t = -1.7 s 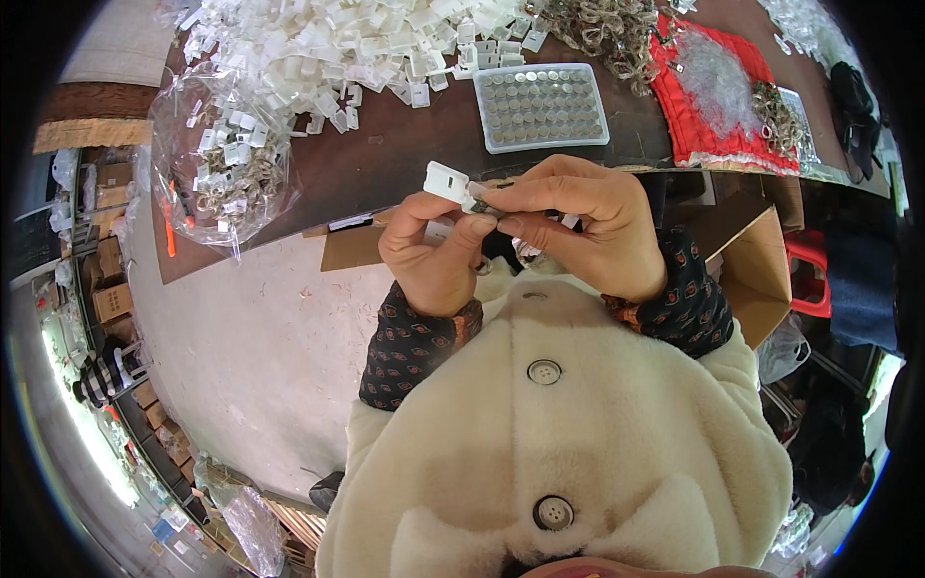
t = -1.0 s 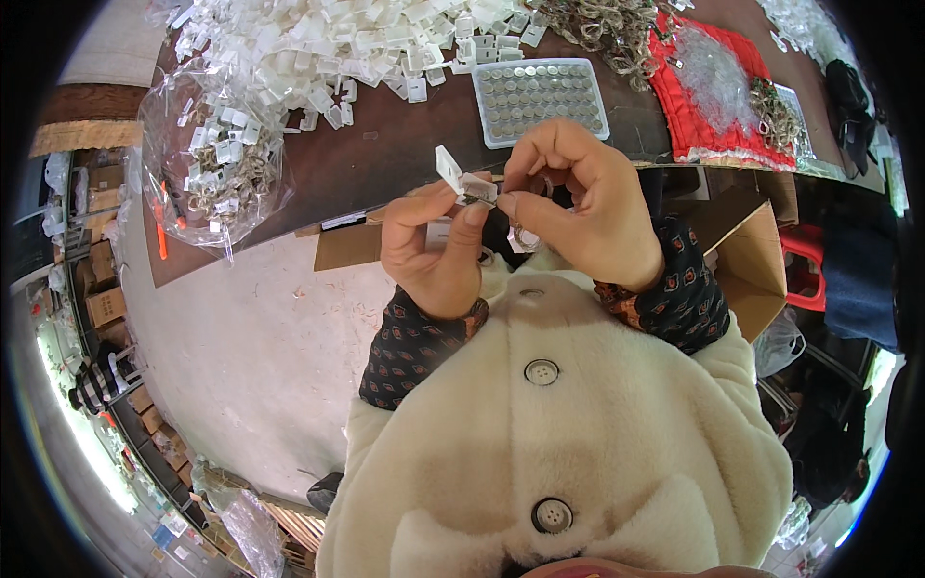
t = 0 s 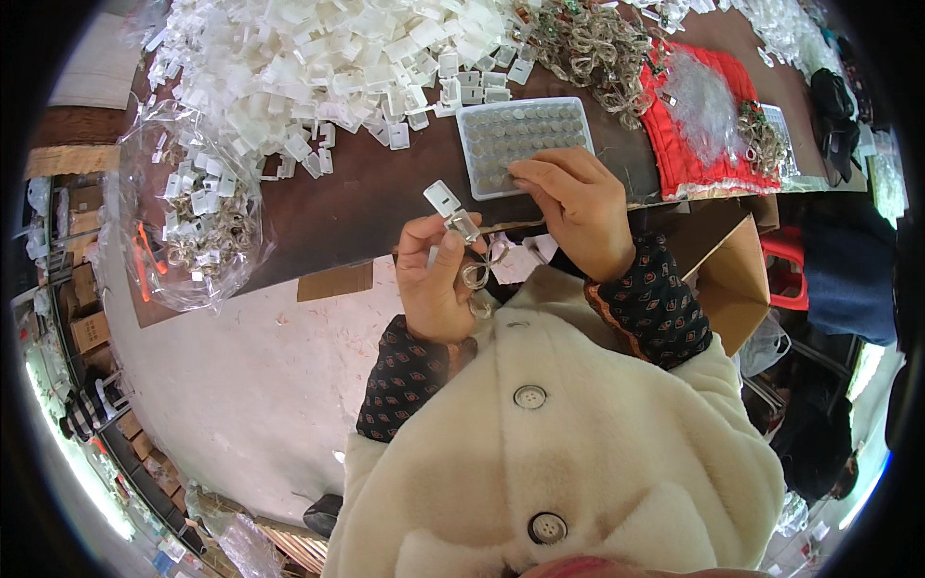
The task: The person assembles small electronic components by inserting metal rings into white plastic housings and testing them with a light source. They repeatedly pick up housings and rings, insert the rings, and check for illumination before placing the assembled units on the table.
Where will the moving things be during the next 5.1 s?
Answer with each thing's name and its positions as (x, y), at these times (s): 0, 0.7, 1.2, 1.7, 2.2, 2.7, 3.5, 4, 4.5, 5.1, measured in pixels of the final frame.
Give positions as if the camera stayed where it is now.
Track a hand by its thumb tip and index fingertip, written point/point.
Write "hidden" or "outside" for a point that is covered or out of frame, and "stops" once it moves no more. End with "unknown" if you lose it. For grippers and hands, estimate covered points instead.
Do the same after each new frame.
white plastic hinged housing: (452, 211) (464, 202) (473, 209) (465, 211) (470, 219) (496, 253) (491, 255) (515, 246) stops
coiled LED wire string: (478, 272) (486, 268) (489, 280) (484, 276) (484, 298) (490, 325) (497, 305) (515, 294) (514, 291) (518, 297)
left hand: (445, 231)/(450, 220) (459, 239)/(463, 225) (462, 237)/(466, 227) (449, 229)/(458, 217) (460, 248)/(459, 233) (474, 261)/(486, 250) (464, 246)/(508, 241) (500, 238)/(520, 232) (496, 234)/(516, 236) (502, 243)/(514, 240)
right hand: (534, 184)/(523, 167) (511, 246)/(494, 226) (509, 247)/(493, 231) (519, 187)/(502, 171) (495, 246)/(491, 232) (496, 241)/(483, 233) (526, 293)/(518, 265) (687, 154)/(695, 135) (674, 157)/(678, 145) (698, 145)/(699, 130)

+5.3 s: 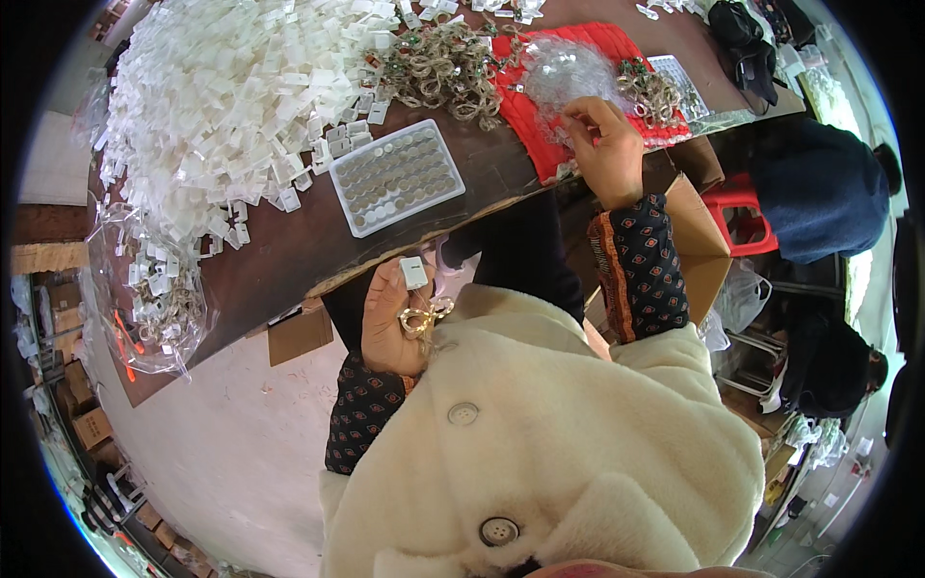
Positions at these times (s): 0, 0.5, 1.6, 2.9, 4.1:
white plastic hinged housing: (413, 272) (417, 279) (415, 281) (407, 292) (391, 294)
coiled LED wire string: (422, 318) (423, 325) (430, 324) (419, 336) (414, 340)
left hand: (391, 275)/(400, 250) (396, 282)/(405, 270) (390, 289)/(398, 272) (390, 299)/(392, 280) (369, 304)/(377, 282)
right hand: (569, 119)/(569, 108) (570, 116)/(572, 105) (576, 108)/(575, 97) (428, 279)/(403, 274) (425, 275)/(409, 264)

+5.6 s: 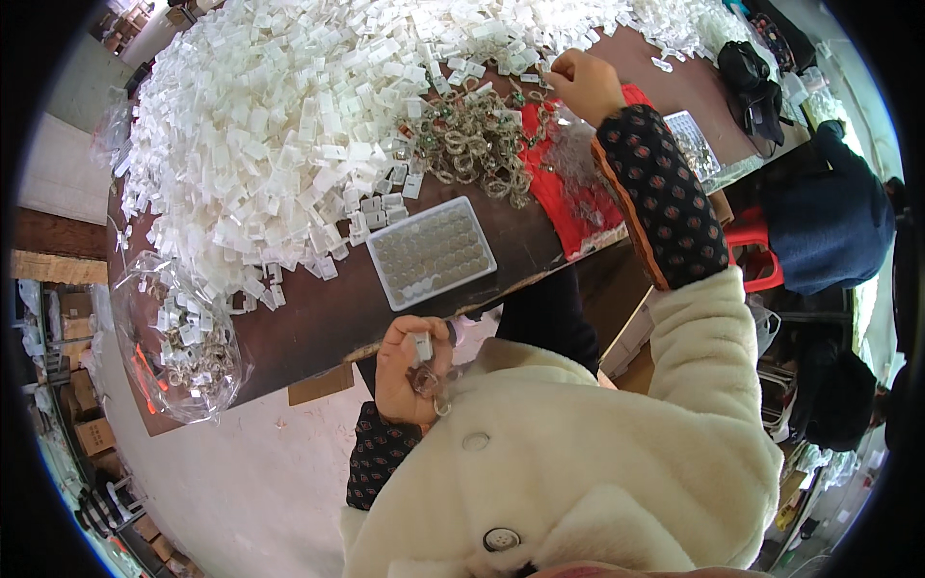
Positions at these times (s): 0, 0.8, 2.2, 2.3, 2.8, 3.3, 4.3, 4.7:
white plastic hinged housing: (422, 345) hidden (370, 356) (376, 364) (364, 383) (358, 391) (357, 395) hidden
coiled LED wire string: (431, 383) hidden (413, 370) (417, 380) (417, 400) (408, 402) (406, 405) hidden
white plastic hinged housing: hidden hidden (392, 306) (398, 313) (369, 343) (363, 351) stops
coiled LED wire string: hidden (499, 206) (427, 332) (435, 339) (429, 367) (424, 382) (418, 374) (414, 403)
left hand: (403, 337)/(419, 326) (407, 336)/(416, 326) (403, 331)/(376, 307) (409, 346)/(386, 316) (393, 368)/(370, 352) (388, 372)/(360, 367) (381, 375)/(357, 370) (361, 373)/(357, 363)
right hand: (544, 74)/(553, 71) (490, 185)/(482, 175) (414, 328)/(401, 313) (417, 328)/(404, 311) (418, 351)/(408, 344) (413, 374)/(396, 363) (406, 372)/(398, 358) (392, 378)/(399, 360)

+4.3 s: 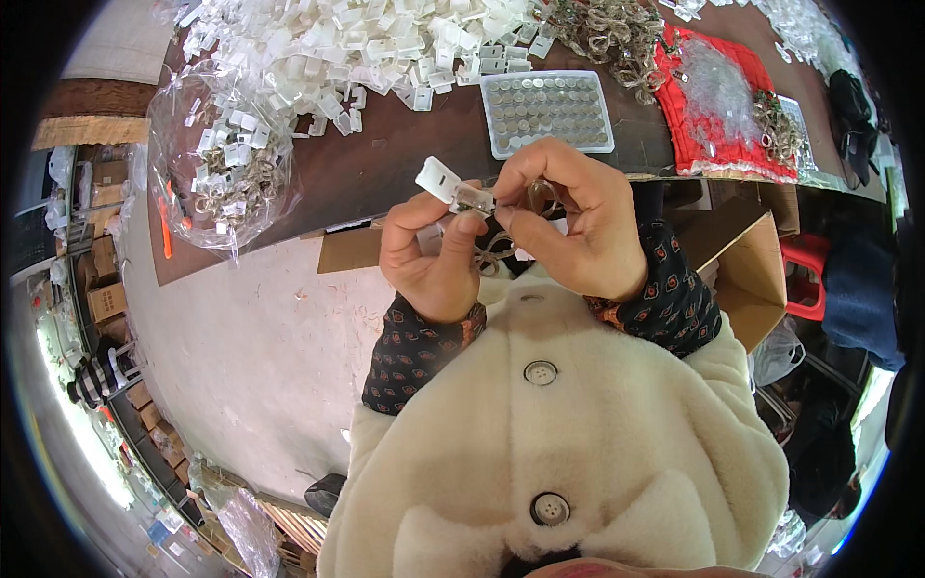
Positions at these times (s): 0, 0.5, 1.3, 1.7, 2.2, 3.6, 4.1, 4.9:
white plastic hinged housing: (452, 188) (447, 183) (437, 186) (436, 189) (431, 188) (494, 174) (499, 171) (476, 168)
coiled LED wire string: (517, 224) (499, 260) (494, 249) (486, 250) (482, 255) (513, 249) (516, 253) (498, 243)
left hand: (469, 217)/(440, 205) (443, 210)/(439, 201) (449, 214)/(425, 201) (451, 218)/(423, 204) (428, 219)/(418, 206) (483, 194)/(493, 179) (493, 204)/(490, 181) (466, 192)/(467, 178)
right hand: (505, 217)/(505, 193) (487, 219)/(502, 199) (508, 210)/(508, 184) (495, 223)/(490, 188) (486, 213)/(495, 180) (570, 144)/(563, 130) (542, 192)/(516, 178) (519, 154)/(507, 140)

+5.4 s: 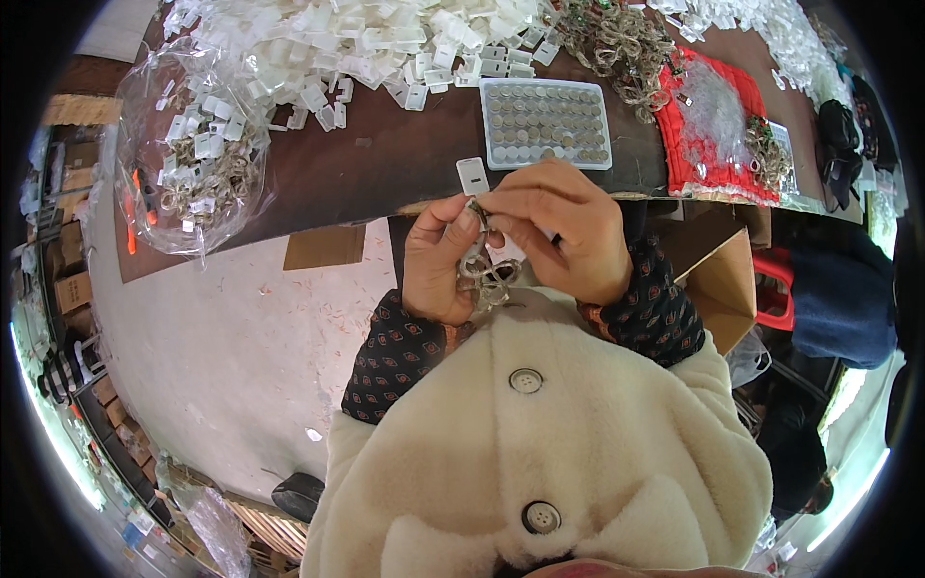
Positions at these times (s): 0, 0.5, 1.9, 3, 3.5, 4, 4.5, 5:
white plastic hinged housing: (474, 185) (498, 213) (533, 225) (524, 223) (527, 224) (534, 231) (553, 231) (549, 241)
coiled LED wire string: (488, 275) (494, 291) (532, 281) (525, 276) (528, 277) (534, 287) (551, 286) (544, 296)
small clear plastic tab: hidden hidden hidden hidden hidden (658, 164) (627, 187) hidden
left hand: (461, 215)/(464, 200) (473, 229)/(488, 216) (517, 220)/(537, 220) (504, 212)/(529, 212) (510, 216)/(530, 220) (509, 226)/(524, 218) (533, 228)/(538, 213) (532, 248)/(531, 223)
right hand: (504, 220)/(499, 201) (504, 196)/(492, 182) (686, 163)/(690, 153) (695, 144)/(699, 135) (701, 144)/(701, 136) (674, 170)/(670, 162) (654, 198)/(651, 196) (583, 233)/(587, 224)

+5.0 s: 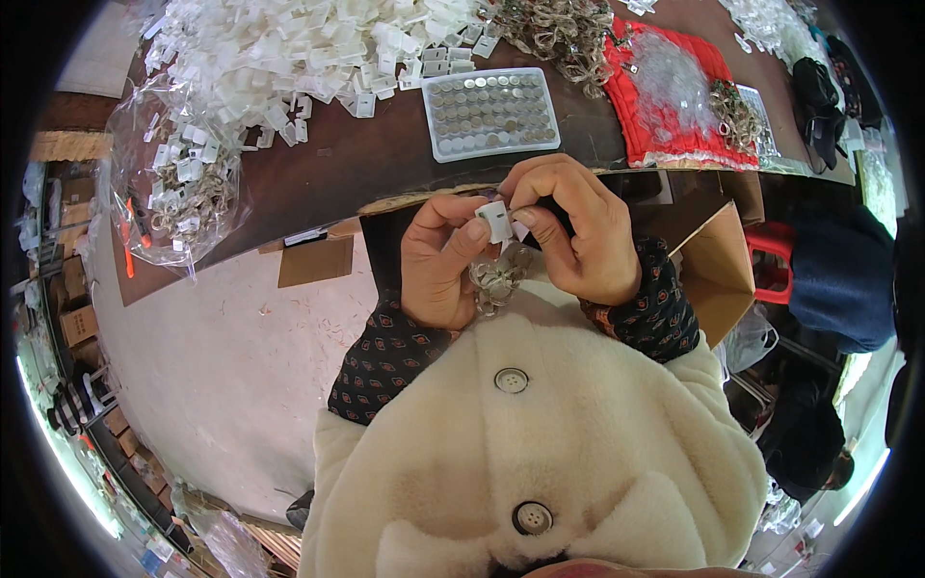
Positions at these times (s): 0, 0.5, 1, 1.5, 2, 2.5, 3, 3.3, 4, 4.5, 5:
white plastic hinged housing: (494, 221) (499, 230) (490, 215) (486, 219) (468, 217) hidden hidden hidden hidden hidden hidden
coiled LED wire string: (496, 276) (499, 277) (496, 270) (486, 276) (472, 268) hidden hidden hidden hidden hidden hidden
white plastic hinged housing: hidden hidden hidden hidden hidden hidden (353, 116) (361, 121) (365, 160) (407, 154) (443, 144)
coiled LED wire string: hidden hidden hidden hidden hidden hidden hidden hidden hidden outside (483, 88)
left hand: (477, 229)/(476, 206) (485, 236)/(478, 214) (465, 210)/(476, 198) (470, 216)/(475, 202) (445, 209)/(453, 202) (184, 155)/(169, 144) (331, 173)/(324, 151) (358, 137)/(357, 121) (352, 170)/(357, 165) (400, 167)/(400, 153) (439, 167)/(446, 123)
right hand: (526, 208)/(526, 198) (520, 220)/(519, 211) (651, 115)/(648, 101) (509, 211)/(509, 204) (492, 206)/(488, 191) (441, 124)/(430, 117) (364, 109)/(354, 103) (383, 100)/(376, 97) outside outside (508, 86)/(507, 67)

